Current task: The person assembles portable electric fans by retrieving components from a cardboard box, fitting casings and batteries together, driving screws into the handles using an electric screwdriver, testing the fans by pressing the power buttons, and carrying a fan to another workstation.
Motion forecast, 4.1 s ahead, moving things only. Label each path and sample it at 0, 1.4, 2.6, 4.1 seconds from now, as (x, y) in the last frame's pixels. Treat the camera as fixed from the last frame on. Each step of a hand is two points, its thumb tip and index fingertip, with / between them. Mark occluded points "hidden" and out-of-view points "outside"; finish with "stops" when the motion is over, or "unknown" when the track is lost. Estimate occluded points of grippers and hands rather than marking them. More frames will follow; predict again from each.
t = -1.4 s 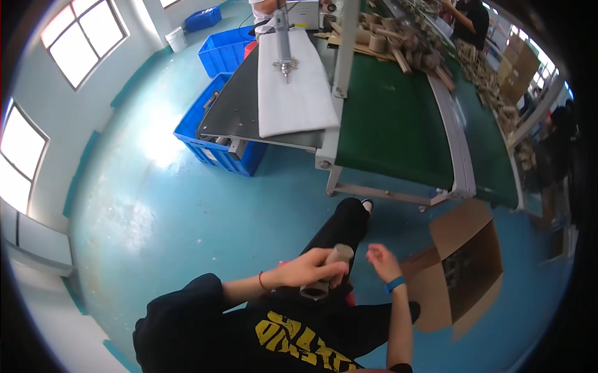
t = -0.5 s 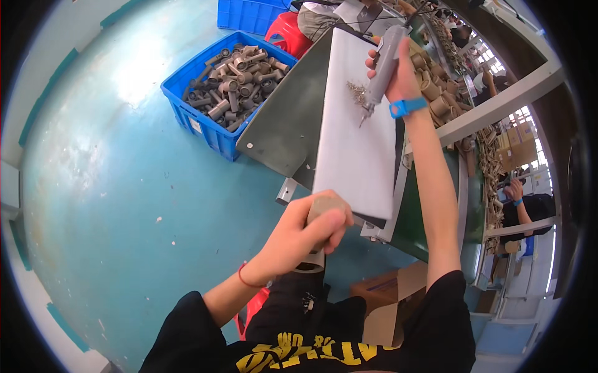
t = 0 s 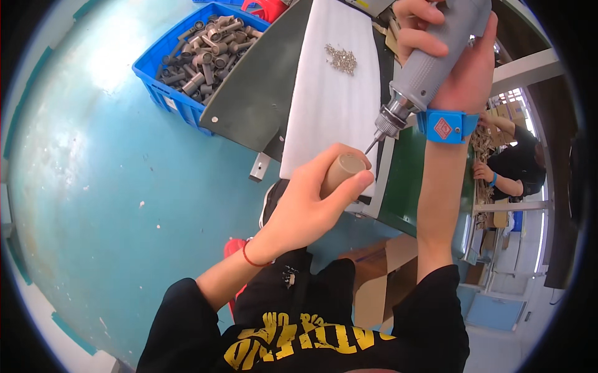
beige handheld fan: (336, 182) (352, 182) (337, 151) (351, 196)
gray electric screwdriver: (435, 56) (434, 70) (438, 37) (477, 97)
left hand: (363, 174)/(363, 169) (383, 177)/(368, 170) (337, 79)/(342, 94) (381, 189)/(368, 179)
right hand: (491, 10)/outside (484, 11)/outside (485, 31)/outside (531, 64)/(492, 2)

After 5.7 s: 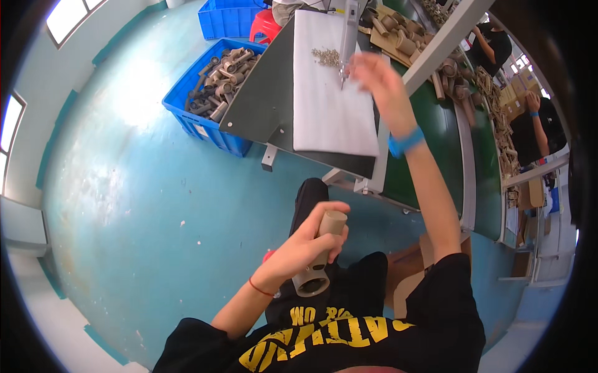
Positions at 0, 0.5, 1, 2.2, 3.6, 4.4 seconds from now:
beige handheld fan: (319, 256) (380, 282) (386, 297) (362, 306) (363, 294) (358, 298)
beige fan handle cover: (325, 242) (392, 272) (396, 292) (432, 255) (426, 250) (412, 263)
left hand: (343, 232)/(345, 209) (385, 312)/(387, 266) (375, 321)/(379, 294) (336, 327)/(339, 272) (330, 271)/(360, 249) (325, 288)/(348, 265)
right hand: (358, 73)/(349, 65) (402, 253)/(406, 233) (418, 270)/(413, 258) (460, 258)/(428, 248) (452, 253)/(427, 238) (441, 259)/(413, 256)

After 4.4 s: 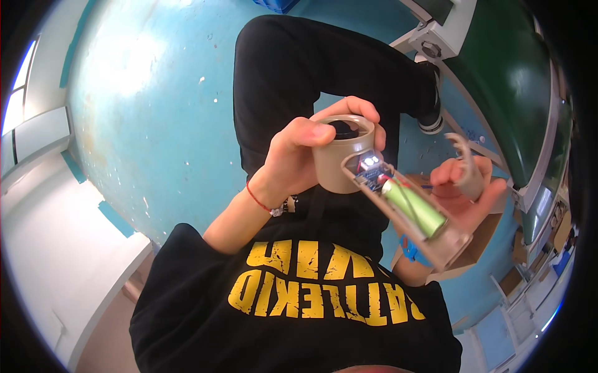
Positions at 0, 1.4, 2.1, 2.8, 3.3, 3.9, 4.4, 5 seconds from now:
beige handheld fan: (374, 177) (384, 196) (349, 154) (348, 160) (350, 162) (346, 163) (344, 147) (334, 154)
beige fan handle cover: (467, 170) (451, 235) (416, 193) (377, 172) (378, 173) (369, 181) (374, 173) (364, 184)
left hand: (322, 130)/(375, 118) (387, 136)/(380, 172) (338, 101)/(335, 138) (348, 109)/(336, 141) (352, 111)/(336, 140) (336, 123)/(333, 122) (344, 183)/(318, 93) (343, 194)/(313, 97)
right hand: (506, 191)/(471, 160) (486, 215)/(464, 194) (432, 214)/(454, 176) (365, 185)/(390, 157) (368, 183)/(390, 163) (368, 193)/(376, 161) (384, 188)/(382, 155) (363, 204)/(374, 172)

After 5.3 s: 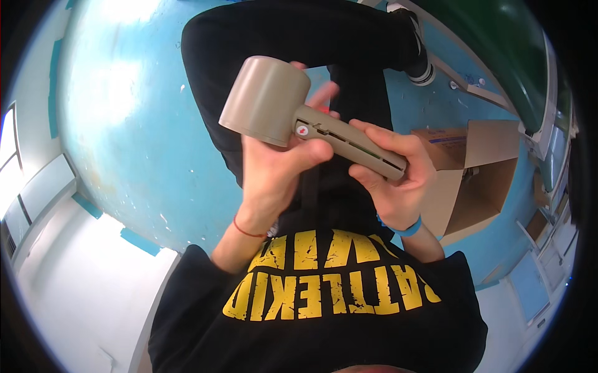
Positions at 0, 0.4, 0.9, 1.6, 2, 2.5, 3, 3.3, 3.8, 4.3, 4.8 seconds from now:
beige handheld fan: (304, 124) (298, 124) (333, 107) (334, 113) (332, 112) (307, 219) (289, 135) (266, 102) (296, 57) (279, 60) outside
beige fan handle cover: (350, 152) (352, 155) (351, 143) (350, 150) (356, 144) (340, 218) hidden hidden hidden hidden hidden
left hand: (341, 160)/(286, 74) (351, 160)/(334, 108) (358, 144)/(311, 66) (363, 145)/(286, 41) (335, 152)/(276, 54) (379, 198)/(366, 207) (298, 77)/(322, 133) (270, 53)/(296, 113) (305, 3)/(330, 68) outside/(319, 46) unknown
right hand: (349, 176)/(371, 132) (352, 176)/(371, 141) (358, 162)/(341, 149) (363, 154)/(335, 157) (369, 149)/(350, 157) (359, 221)/(371, 194) unknown

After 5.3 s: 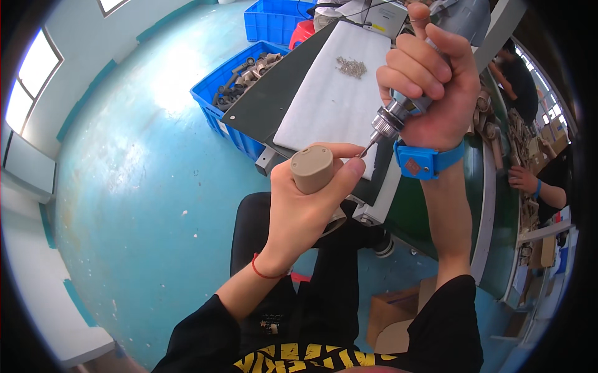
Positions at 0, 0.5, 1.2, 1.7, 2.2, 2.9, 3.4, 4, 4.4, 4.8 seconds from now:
beige handheld fan: (316, 186) (323, 187) (343, 200) (354, 198) (361, 192) (324, 199) (312, 203) (307, 187) (320, 185) (328, 179)
gray electric screwdriver: (435, 63) (431, 77) (373, 132) (396, 115) (415, 118) (364, 61) (354, 48) (260, 115) (288, 122) (318, 114)
left hand: (355, 167)/(354, 155) (365, 170)/(360, 168) (378, 191)/(361, 208) (388, 188)/(366, 204) (389, 184)/(368, 200) (355, 188)/(335, 203) (338, 196)/(328, 200) (348, 177)/(348, 162) (351, 177)/(345, 172) (357, 175)/(350, 167)
right hand: (435, 30)/(413, 3) (442, 43)/(423, 15) (466, 43)/outside (466, 63)/(449, 38) (473, 70)/(469, 58) (368, 44)/(360, 37) (347, 43)/(345, 37) (419, 30)/outside (427, 41)/outside (424, 49)/(388, 8)

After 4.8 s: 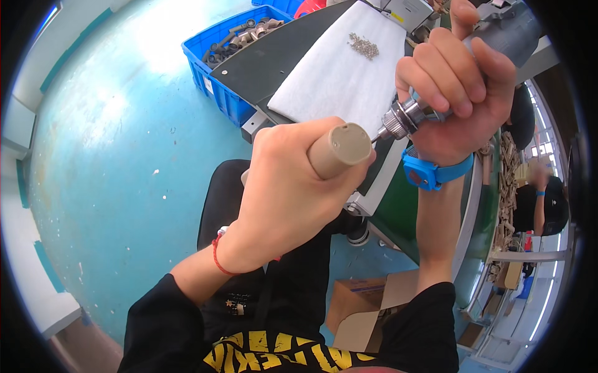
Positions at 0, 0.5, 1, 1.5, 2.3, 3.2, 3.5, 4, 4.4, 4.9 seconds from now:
beige handheld fan: (327, 159) (331, 171) (344, 183) (345, 180) (362, 176) (311, 227) (363, 264) (410, 280) (413, 287) (399, 286)
gray electric screwdriver: (467, 73) (485, 92) (492, 97) (486, 94) (498, 105) hidden hidden (377, 80) (377, 80) hidden
beige fan handle cover: hidden hidden hidden hidden hidden (312, 190) (368, 227) (405, 256) (407, 266) (403, 257)
left hand: (363, 160)/(356, 149) (366, 163)/(347, 169) (383, 173)/(357, 179) (384, 172)/(358, 176) (392, 167)/(371, 170) (327, 106)/(354, 151) (379, 140)/(398, 184) (418, 215)/(436, 243) (413, 220)/(438, 250) (411, 230)/(430, 241)
right hand: (481, 51)/outside (524, 66)/(501, 8) (529, 79)/(520, 43) (528, 80)/(518, 47) (543, 97)/(536, 85) (406, 126)/(389, 104) (377, 321)/(370, 257) (382, 316)/(418, 291) (386, 318)/(419, 299) (414, 300)/(374, 286)

